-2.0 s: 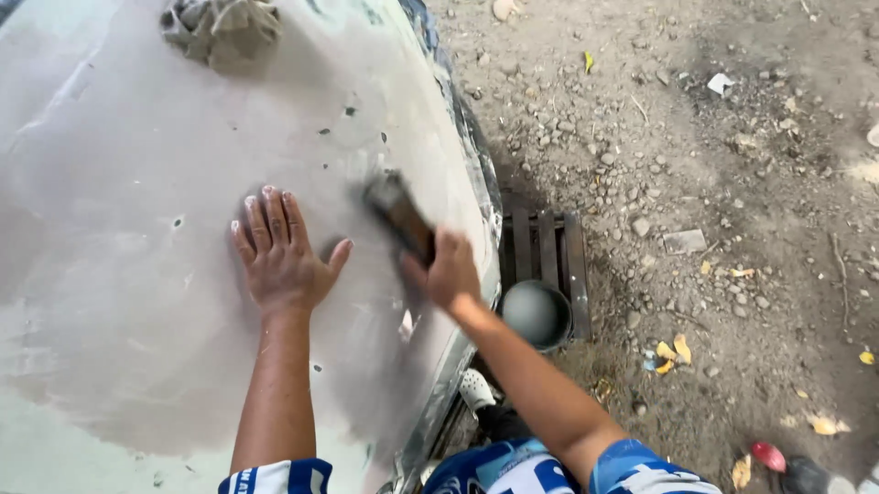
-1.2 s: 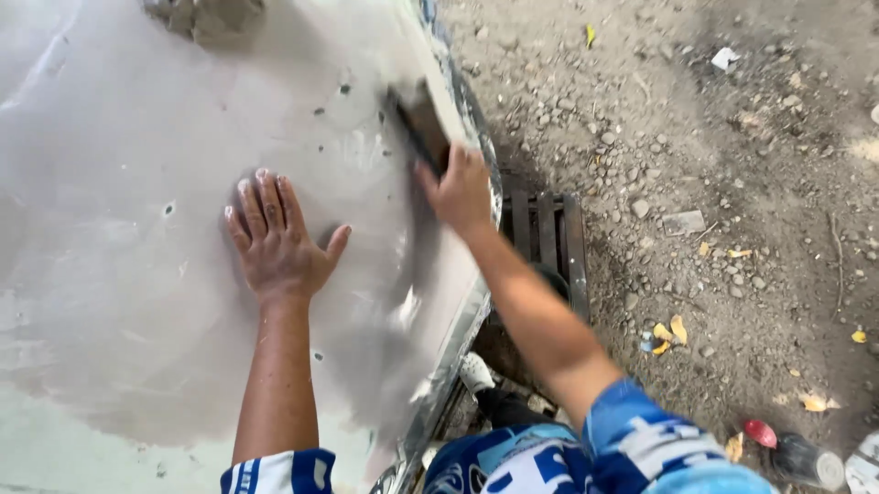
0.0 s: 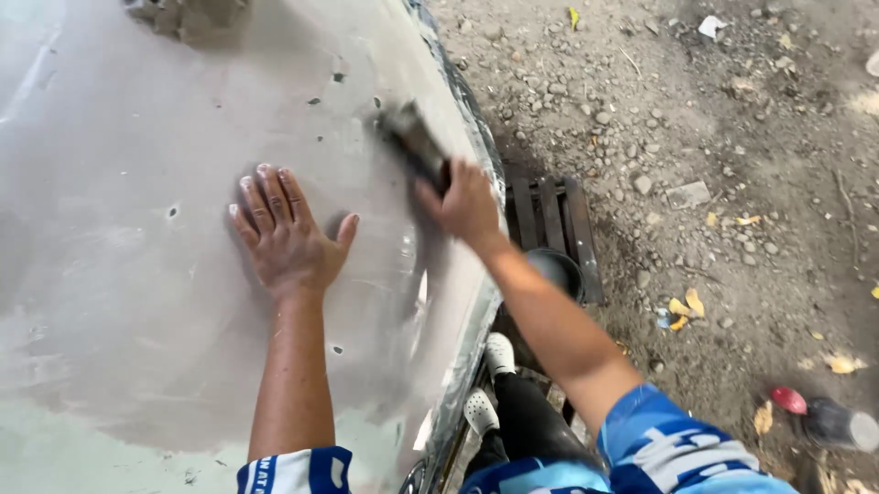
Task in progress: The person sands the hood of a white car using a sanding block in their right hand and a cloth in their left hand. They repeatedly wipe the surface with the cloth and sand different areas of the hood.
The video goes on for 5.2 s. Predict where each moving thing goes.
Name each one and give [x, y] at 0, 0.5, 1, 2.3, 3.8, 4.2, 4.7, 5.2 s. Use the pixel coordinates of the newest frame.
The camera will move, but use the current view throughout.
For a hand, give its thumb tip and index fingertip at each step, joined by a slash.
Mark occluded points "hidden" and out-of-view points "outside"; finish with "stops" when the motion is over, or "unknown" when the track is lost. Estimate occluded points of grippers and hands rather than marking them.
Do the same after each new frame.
dark rectangular sanding block: [422, 154] [429, 121] [423, 109] [437, 118] [435, 132] [442, 103] [422, 132] [422, 173]
left hand: [352, 217]/[275, 169] [355, 216]/[281, 167] [353, 216]/[277, 168] [350, 201]/[285, 158] stops
right hand: [419, 187]/[452, 165] [421, 148]/[457, 126] [413, 143]/[452, 127] [431, 147]/[466, 127] [430, 164]/[468, 136] [432, 150]/[465, 130] [420, 170]/[454, 138] [421, 209]/[448, 181]

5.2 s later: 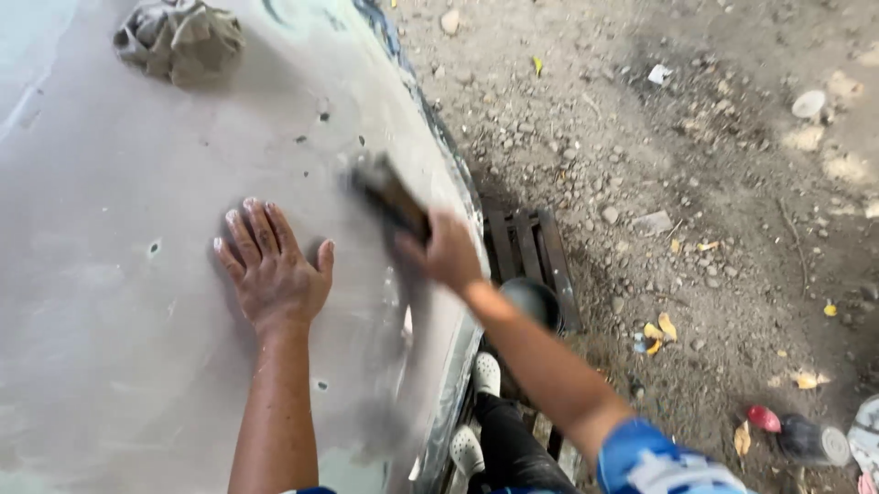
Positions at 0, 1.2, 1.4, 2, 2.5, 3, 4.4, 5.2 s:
dark rectangular sanding block: [398, 206] [416, 137] [404, 243] [407, 184] [412, 141] [427, 140] [500, 184] [474, 215]
left hand: [326, 239]/[265, 199] [333, 241]/[271, 201] [328, 241]/[266, 202] [331, 240]/[267, 202] [334, 241]/[270, 203] [334, 246]/[270, 207] [342, 254]/[282, 216] [358, 239]/[301, 196]
right hand: [398, 240]/[424, 212] [410, 168]/[440, 161] [405, 275]/[431, 238] [407, 214]/[439, 188] [407, 168]/[440, 149] [416, 168]/[446, 161] [521, 183]/[478, 176] [484, 224]/[463, 208]

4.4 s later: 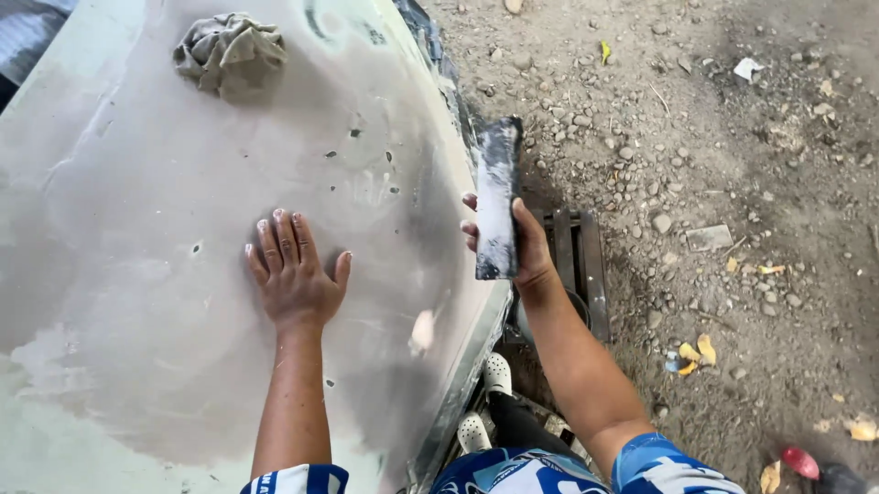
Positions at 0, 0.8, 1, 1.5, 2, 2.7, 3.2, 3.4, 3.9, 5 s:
dark rectangular sanding block: [497, 199] [475, 226] [478, 222] [486, 207] [484, 206] [444, 171] [439, 160] [449, 259] [458, 222] [451, 165]
crumpled gray cloth: [231, 56] [231, 56] [231, 56] outside [397, 123] [324, 265] [319, 259] [314, 254] [316, 257] [320, 257]
left hand: [344, 253]/[291, 214] [360, 240]/[310, 196] [354, 181]/[281, 136] [353, 33]/outside [416, 130]/[411, 133] [352, 260]/[327, 256] [350, 251]/[328, 249] stops
right hand: [517, 201]/[479, 189] [482, 236]/[465, 218] [491, 220]/[469, 214] [496, 204]/[479, 201] [494, 200]/[480, 202] [440, 200]/[465, 159] [435, 199]/[463, 163] [447, 284]/[468, 242] [455, 253]/[480, 214] [443, 196]/[472, 162]

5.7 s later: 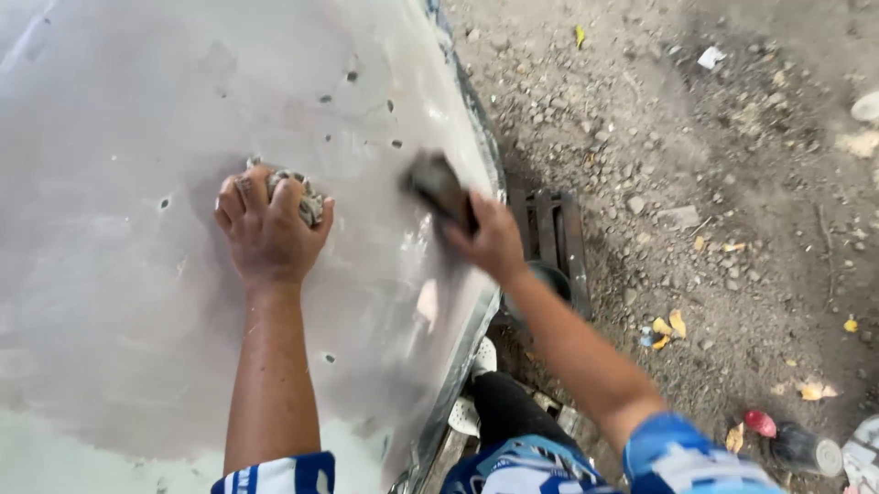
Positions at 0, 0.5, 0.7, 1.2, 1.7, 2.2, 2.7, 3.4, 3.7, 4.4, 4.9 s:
dark rectangular sanding block: [445, 198] [445, 173] [434, 123] [429, 179] [437, 214] [426, 228] [441, 194] [444, 165] [459, 143] [442, 240] [440, 229]
right hand: [443, 230]/[467, 191] [448, 205]/[473, 165] [431, 159]/[461, 118] [432, 216]/[458, 173] [433, 232]/[466, 184] [426, 251]/[451, 206] [438, 227]/[467, 185] [441, 197]/[475, 163] [450, 158]/[480, 137] [437, 264]/[466, 224] [436, 262]/[460, 221]

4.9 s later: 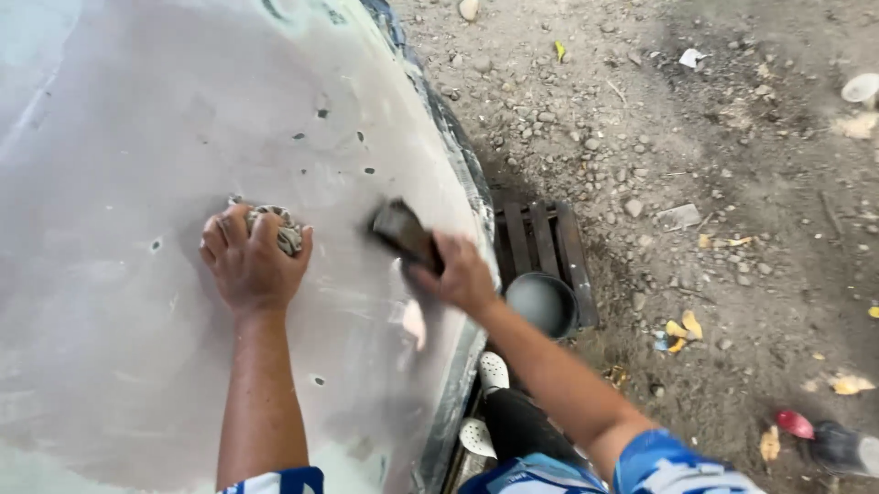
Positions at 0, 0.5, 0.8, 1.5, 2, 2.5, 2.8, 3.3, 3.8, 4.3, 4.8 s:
dark rectangular sanding block: [412, 240] [407, 202] [414, 245] [411, 152] [408, 165] [410, 181] [399, 139] [407, 132] [408, 134] [415, 153] [418, 203]
right hand: [411, 271]/[430, 230] [409, 228]/[426, 189] [417, 273]/[431, 229] [402, 178]/[430, 156] [406, 193]/[430, 168] [412, 214]/[439, 174] [398, 169]/[424, 138] [408, 178]/[430, 148] [403, 175]/[430, 147] [412, 183]/[439, 159] [422, 238]/[445, 203]

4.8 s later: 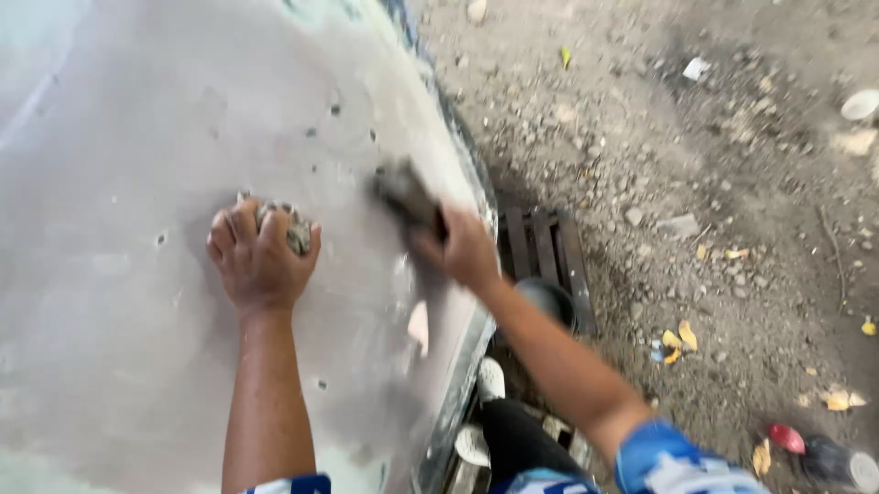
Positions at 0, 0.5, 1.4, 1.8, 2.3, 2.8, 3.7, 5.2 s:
dark rectangular sanding block: [413, 206] [430, 234] [388, 207] [388, 153] [409, 172] [426, 204] [386, 186] [429, 238]
left hand: [312, 231]/[286, 226] [310, 231]/[283, 227] [306, 236]/[278, 234] [313, 234]/[288, 237] [316, 241]/[296, 247] [324, 232]/[301, 236] [325, 233]/[302, 238] [318, 230]/[300, 230]
right hand: [416, 242]/[440, 207] [431, 266]/[450, 224] [413, 228]/[415, 192] [403, 183]/[410, 133] [422, 206]/[436, 162] [442, 230]/[451, 188] [407, 213]/[409, 168] [433, 267]/[443, 219]

